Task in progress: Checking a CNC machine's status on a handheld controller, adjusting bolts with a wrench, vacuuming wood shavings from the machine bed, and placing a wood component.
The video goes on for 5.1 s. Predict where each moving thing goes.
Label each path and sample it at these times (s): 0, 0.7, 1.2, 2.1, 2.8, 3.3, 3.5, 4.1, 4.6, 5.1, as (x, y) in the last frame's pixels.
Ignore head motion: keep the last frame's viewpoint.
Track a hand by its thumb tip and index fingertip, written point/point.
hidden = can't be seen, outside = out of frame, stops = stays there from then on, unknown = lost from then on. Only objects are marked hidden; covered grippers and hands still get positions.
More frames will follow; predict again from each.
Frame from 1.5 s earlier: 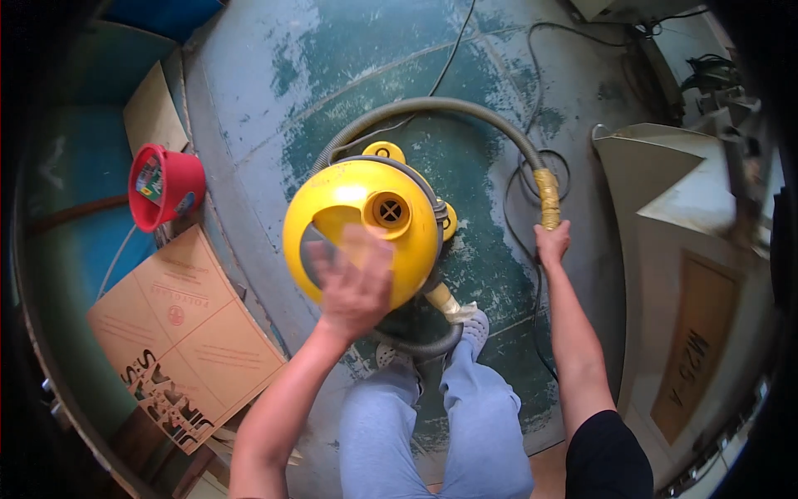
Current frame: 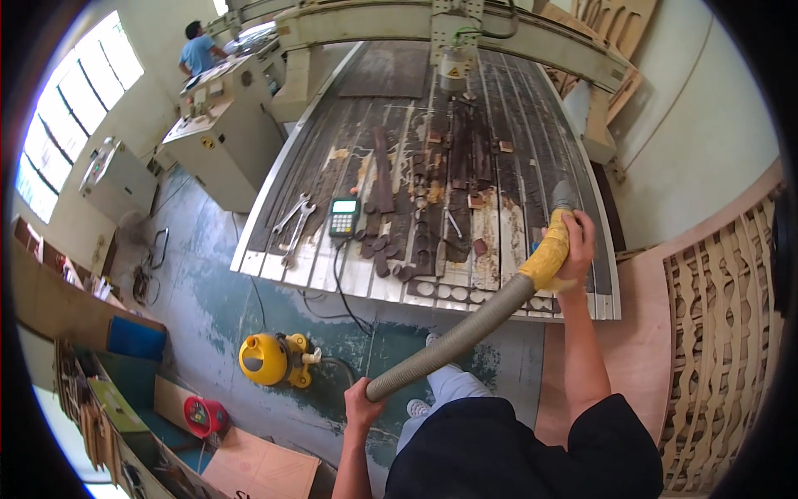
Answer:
grey ribbed vacuum hose with yellow-taped nozzle: (455, 342) (475, 261) (476, 259) (425, 210) (447, 200) (451, 175) (451, 169) (466, 171) (462, 157) (453, 153)
left hand: (383, 392)/(374, 385) (432, 309)/(419, 303) (423, 294)/(413, 285) (389, 258)/(376, 255) (410, 237)/(397, 229) (432, 217)/(416, 214) (433, 207)/(418, 206) (440, 205)/(426, 202) (444, 200)/(429, 198) (442, 193)/(427, 191)
right hand: (546, 233)/(564, 216) (486, 208)/(492, 195) (469, 193)/(474, 179) (449, 169)/(456, 158) (465, 165)/(476, 159) (460, 136)/(469, 127) (457, 127)/(466, 119) (454, 132)/(454, 123) (467, 123)/(476, 115) (467, 121)/(476, 115)

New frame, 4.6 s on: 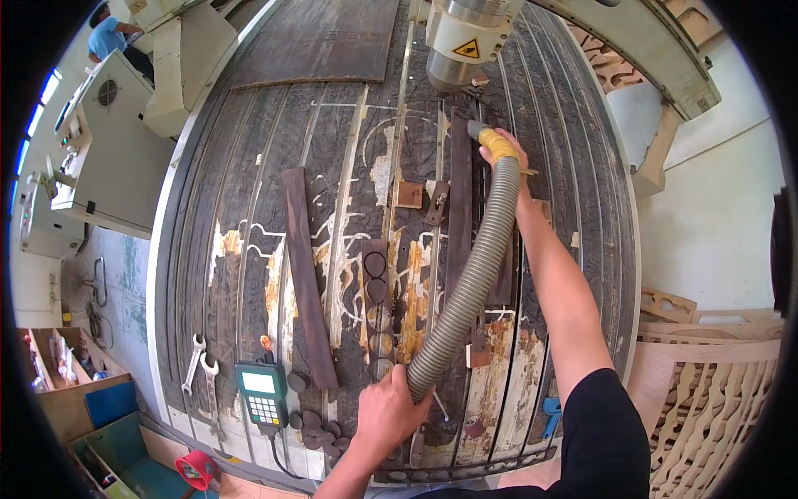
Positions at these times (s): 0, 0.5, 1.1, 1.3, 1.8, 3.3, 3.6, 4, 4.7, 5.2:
grey ribbed vacuum hose with yellow-taped nozzle: (474, 282) (458, 269) (485, 357) (485, 385) (508, 443) (476, 359) (484, 375) (455, 299) (452, 262) (499, 331)
left hand: (432, 390)/(403, 382) (429, 374)/(401, 361) (418, 469)/(394, 442) outside/(386, 465) outside/(397, 490) (404, 457)/(382, 437) (405, 460)/(386, 439) (419, 415)/(389, 383) (420, 372)/(400, 326) (406, 442)/(402, 388)
right hand: (480, 148)/(496, 129) (478, 139)/(495, 124) (488, 231)/(497, 205) (491, 268)/(498, 239) (508, 319)/(519, 291) (517, 234)/(530, 217) (538, 237)/(524, 234) (504, 172)/(505, 172) (492, 136)/(495, 133) (545, 197)/(547, 185)

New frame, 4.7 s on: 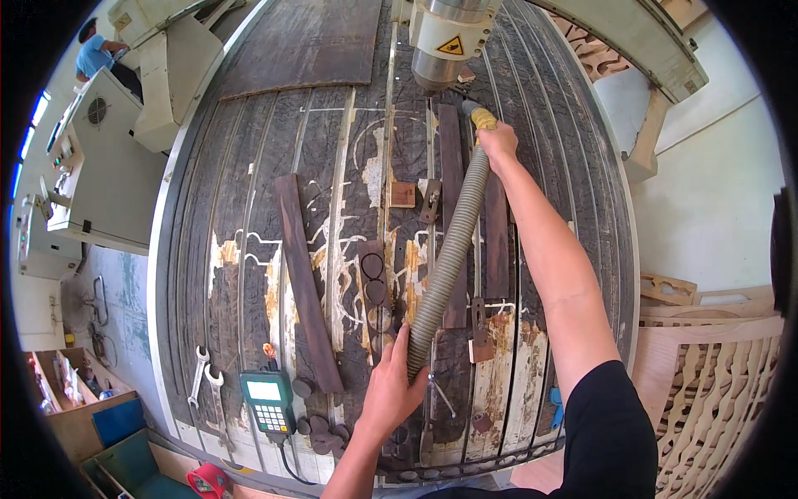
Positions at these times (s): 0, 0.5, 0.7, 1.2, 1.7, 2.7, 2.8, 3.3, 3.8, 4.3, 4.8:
grey ribbed vacuum hose with yellow-taped nozzle: (449, 259) (497, 322) (505, 288) (530, 308) (518, 309) (492, 398) (492, 416) (475, 434) (461, 357) (461, 443) (438, 486)
left hand: (424, 370)/(401, 326) (414, 440)/(407, 386) (454, 408)/(447, 358) (475, 418)/(475, 368) (483, 432)/(484, 384) outside/(424, 462) outside/(406, 472) outside/(387, 480) (439, 486)/(447, 452) outside outside
right hand: (481, 132)/(484, 129) (537, 189)/(538, 177) (538, 167)/(535, 162) (556, 188)/(553, 180) (550, 189)/(546, 185) (547, 297)/(542, 284) (547, 331)/(546, 315) (550, 364)/(555, 347) (539, 269)/(537, 260) (538, 377)/(542, 356) (547, 430)/(556, 394)

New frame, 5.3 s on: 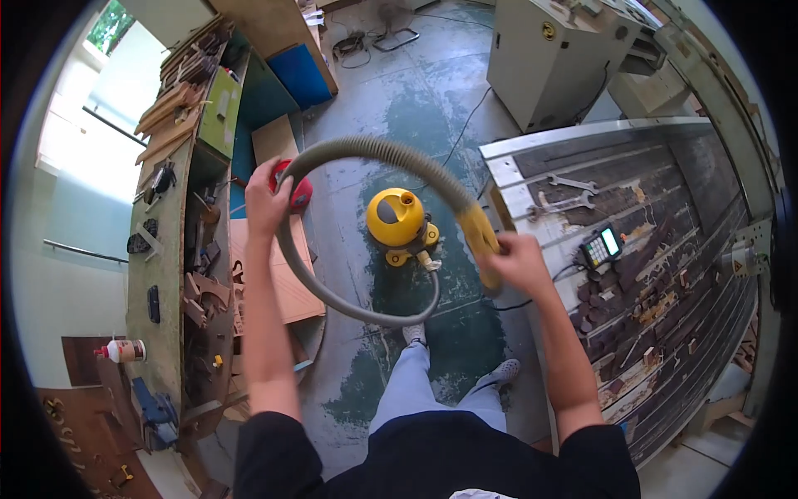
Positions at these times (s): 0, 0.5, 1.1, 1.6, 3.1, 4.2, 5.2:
grey ribbed vacuum hose with yellow-taped nozzle: (355, 147) (368, 253) stops
long dark wood strip: (646, 246) (646, 246) (646, 246) (646, 246) (646, 246) (651, 242) (665, 261)
left hand: (292, 189)/(287, 169) (341, 397)/(336, 386) (332, 366)/(331, 362) (338, 391)/(337, 390) (458, 295)/(452, 289) (618, 273)/(620, 255) (644, 270)/(639, 276)
right hand: (483, 256)/(490, 250) (460, 247)/(470, 244) (499, 308)/(505, 302) (499, 312)/(504, 308) (535, 400)/(535, 397) (556, 427)/(557, 425) (579, 421)/(579, 419)

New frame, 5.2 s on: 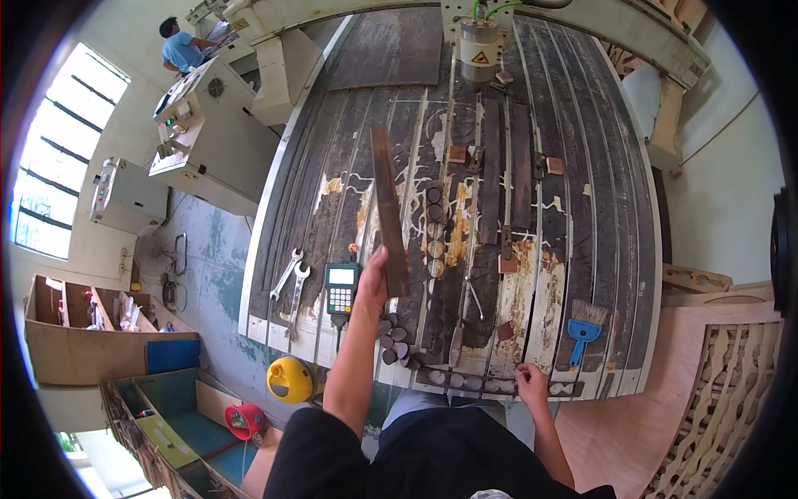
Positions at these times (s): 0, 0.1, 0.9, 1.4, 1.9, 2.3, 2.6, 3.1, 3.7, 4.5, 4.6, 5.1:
long dark wood strip: (389, 210) (402, 210) (542, 275) (556, 276) (568, 278) (564, 269) (546, 258) (539, 233) (509, 163) stops
left hand: (383, 247)/(397, 245) (394, 254)/(408, 251) (462, 345)/(484, 345) (467, 349)/(492, 350) (501, 342)/(495, 339) (501, 350)/(486, 349) (501, 346)/(489, 345) (438, 253)/(436, 248) (416, 245)/(408, 232) stops
right hand: (520, 370)/(519, 367) (517, 364)/(517, 360) (559, 266)/(556, 259) (576, 271)/(570, 269) (592, 262)/(568, 252) (573, 261)/(562, 246) (540, 266)/(554, 246) (529, 225)/(546, 226) (497, 140)/(513, 141) (498, 145)/(515, 143) (498, 145)/(514, 144) (500, 151)/(513, 150)

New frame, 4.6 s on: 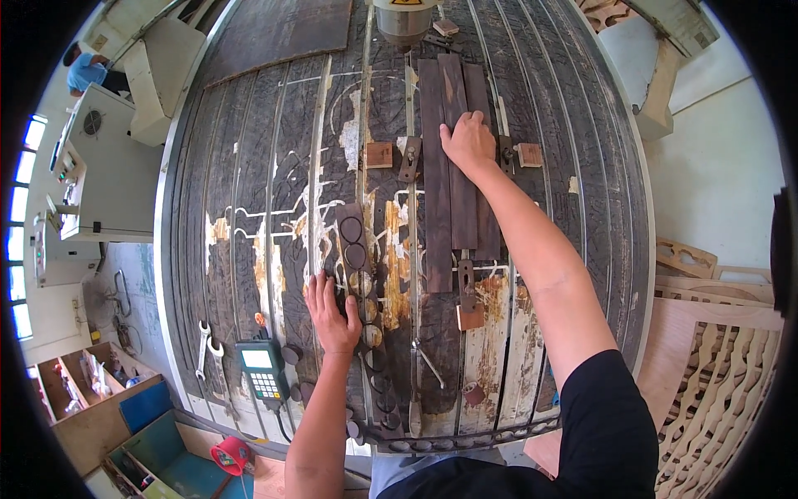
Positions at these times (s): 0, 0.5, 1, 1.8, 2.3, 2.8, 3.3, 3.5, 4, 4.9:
left hand: (349, 298)/(330, 279) (350, 296)/(330, 279) (350, 297)/(330, 279) (349, 294)/(330, 277) (347, 296)/(327, 276) (443, 257)/(423, 221) (445, 260)/(427, 219) (447, 260)/(427, 220) (447, 261)/(427, 220) (441, 257)/(423, 219)
right hand: (445, 127)/(468, 122) (448, 136)/(467, 131) (467, 170)/(480, 155) (513, 283)/(521, 271) (507, 281)/(516, 269) stops

